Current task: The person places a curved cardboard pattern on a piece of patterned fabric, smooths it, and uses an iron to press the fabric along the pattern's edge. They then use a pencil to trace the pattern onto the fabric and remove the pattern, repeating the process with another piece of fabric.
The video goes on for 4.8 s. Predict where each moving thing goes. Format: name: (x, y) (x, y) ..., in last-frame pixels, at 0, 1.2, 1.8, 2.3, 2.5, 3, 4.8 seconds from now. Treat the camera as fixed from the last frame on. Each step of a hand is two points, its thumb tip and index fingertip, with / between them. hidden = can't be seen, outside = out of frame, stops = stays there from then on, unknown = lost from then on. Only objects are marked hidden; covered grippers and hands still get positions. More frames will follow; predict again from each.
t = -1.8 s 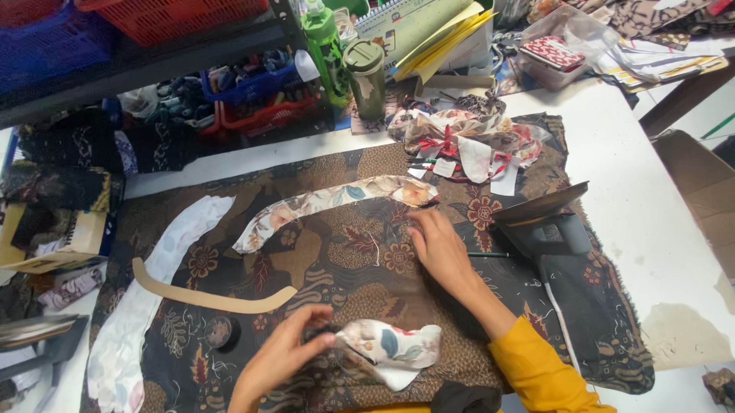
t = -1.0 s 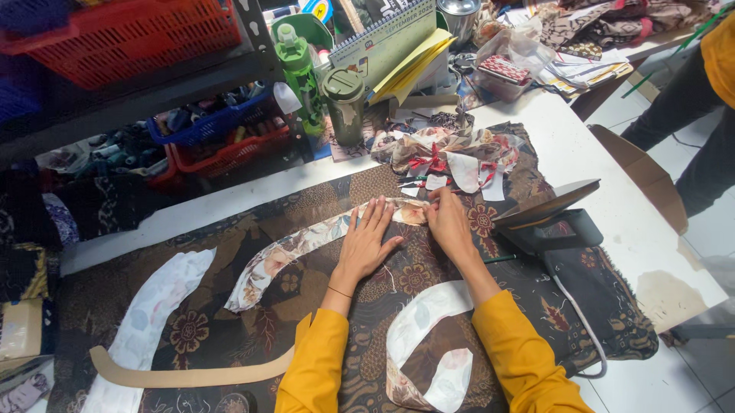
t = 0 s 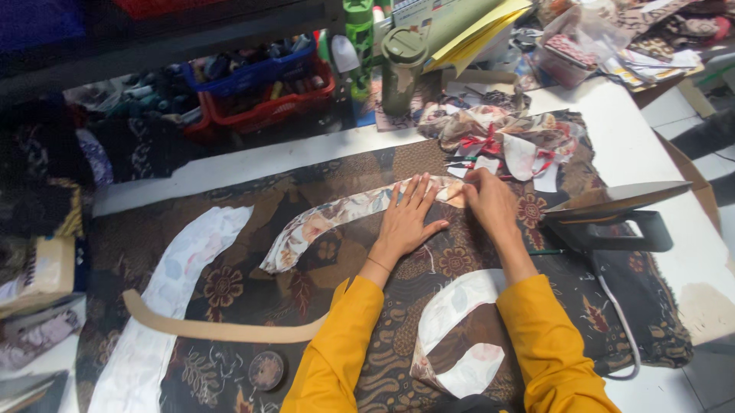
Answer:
curved white-backed floral fabric strip: (438, 312) (434, 305) (428, 298) (414, 305) (414, 304) (418, 311) (425, 310)
left hand: (461, 220)/(446, 169) (419, 346)/(388, 310) (326, 317)/(333, 298) (448, 363)/(420, 309) (449, 364)/(421, 310) (440, 368)/(417, 322) (406, 376)/(378, 318)
right hand: (461, 178)/(468, 170) (477, 275)/(479, 254) (501, 291)/(514, 275) (421, 303)/(417, 292) (424, 291)/(425, 286) (428, 305)/(425, 296) unknown

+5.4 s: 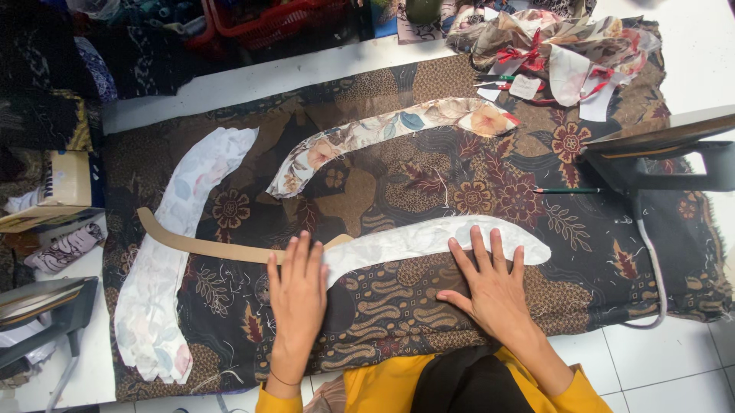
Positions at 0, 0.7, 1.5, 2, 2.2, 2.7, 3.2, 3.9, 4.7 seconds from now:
curved brown cardboard pattern: (235, 252) (229, 250) (417, 265) (420, 264) (405, 236) (443, 249) (412, 244) (414, 242) (408, 242)
left hand: (327, 272)/(316, 244) (223, 243)/(219, 233) (366, 252)/(366, 244) (367, 251)/(367, 246) (410, 252)/(416, 240) (431, 296)/(424, 258) (337, 283)/(321, 262) (439, 304)/(396, 246) (406, 309)/(370, 256)
right hand: (437, 296)/(454, 239) (452, 266)/(461, 231) (435, 236)/(439, 232) (620, 262)/(630, 255) (628, 275)/(668, 244) (546, 228)/(539, 211) (484, 237)/(478, 223) (484, 234)/(480, 218) (424, 289)/(459, 240)

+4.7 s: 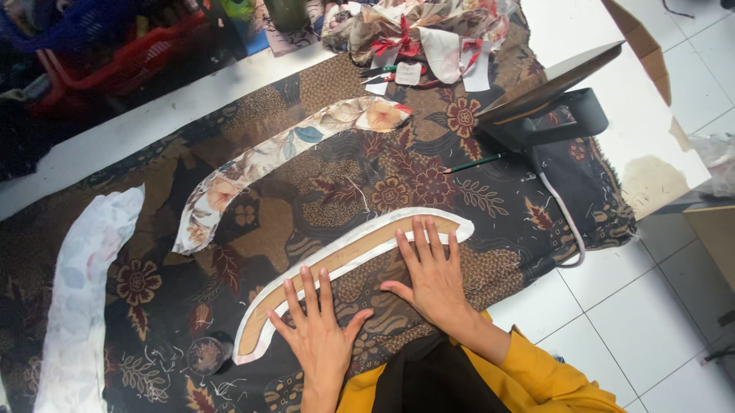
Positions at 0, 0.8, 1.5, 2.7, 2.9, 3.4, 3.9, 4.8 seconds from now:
small round dark metal weight: (207, 354) (207, 354) (207, 354) (207, 354) (207, 354) (215, 346) (285, 290) hidden
left hand: (372, 311)/(321, 272) (354, 315)/(301, 286) (390, 299)/(329, 269) (387, 295)/(325, 272) (328, 300)/(286, 283) (242, 344)/(208, 321) (304, 297)/(276, 267) (354, 270)/(339, 240)
right hand: (383, 287)/(402, 229) (386, 285)/(403, 231) (419, 266)/(429, 221) (420, 264)/(428, 221) (417, 265)/(425, 221) (406, 270)/(413, 226) (395, 276)/(403, 231) (381, 282)/(390, 235)

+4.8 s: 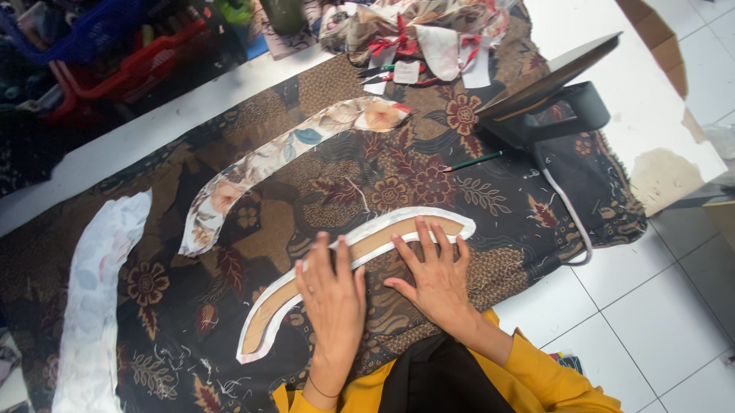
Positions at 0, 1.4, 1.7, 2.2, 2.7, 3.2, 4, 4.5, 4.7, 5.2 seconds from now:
grey electric iron: (544, 101) (544, 101) (544, 101) (544, 101) (548, 102) (521, 227) (510, 228) (500, 218) (498, 216) (484, 211)
left hand: (359, 270)/(343, 240) (432, 221)/(447, 209) (434, 223)/(452, 211) (432, 230)/(455, 222) (431, 230)/(457, 225) (435, 228)/(458, 226) (441, 221)/(438, 213) (423, 218)/(426, 209) (418, 218)/(425, 214) (409, 223)/(406, 214)
right hand: (387, 282)/(395, 234) (455, 231)/(460, 220) (458, 233)/(460, 224) (462, 235)/(469, 227) (547, 129)/(573, 106) (500, 226)/(540, 211) (495, 234)/(522, 219) (488, 227)/(508, 213) (487, 224)/(508, 209) (473, 221)/(490, 205)

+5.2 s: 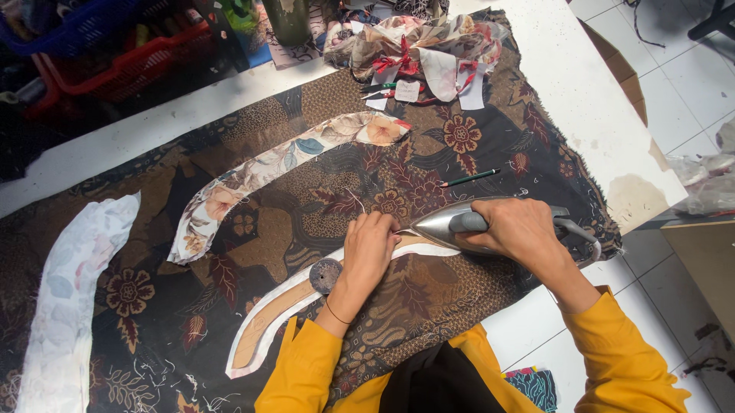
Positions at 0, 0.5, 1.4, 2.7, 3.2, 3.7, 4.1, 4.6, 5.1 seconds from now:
grey electric iron: (469, 227) (464, 222) (442, 219) (416, 215) (406, 217) (400, 222) (387, 225) (382, 227) (364, 233)
left hand: (398, 236)/(395, 227) (389, 239)/(397, 231) (374, 246)/(374, 238) (351, 262)/(348, 252) (342, 266)/(342, 263) (326, 277)/(322, 272) (327, 272)/(326, 270) (313, 281)/(308, 281) (308, 285)/(300, 277)
right hand: (460, 236)/(477, 221) (454, 232)/(469, 214) (436, 231)/(448, 215) (411, 237)/(422, 216) (404, 239)/(413, 218) (401, 244)/(406, 221) (389, 246)/(393, 223) (386, 247)/(392, 223) (368, 255)/(368, 233)

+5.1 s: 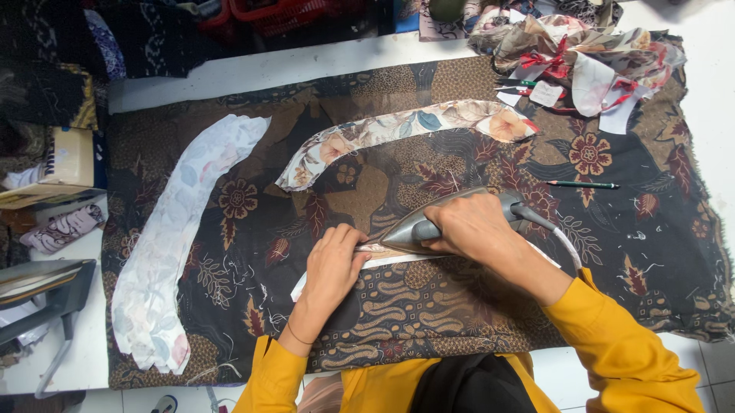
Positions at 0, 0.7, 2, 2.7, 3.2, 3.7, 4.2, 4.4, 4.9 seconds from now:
grey electric iron: (439, 224) (425, 223) (401, 224) (389, 221) (386, 221) (374, 215) (371, 216) (366, 217) (359, 222)
left hand: (367, 254)/(363, 243) (356, 253)/(355, 250) (334, 268)/(325, 257) (337, 266)/(332, 261) (331, 270)/(327, 268) (332, 270)/(329, 267) (327, 281)/(322, 280) (327, 280)/(323, 278) (323, 288)/(318, 285)
right hand: (433, 247)/(440, 226) (418, 241)/(427, 221) (394, 245)/(401, 223) (387, 245)/(389, 222) (384, 246)/(387, 222) (372, 237)/(372, 218) (369, 238)/(370, 216) (369, 238)/(366, 218) (363, 243)/(359, 224)

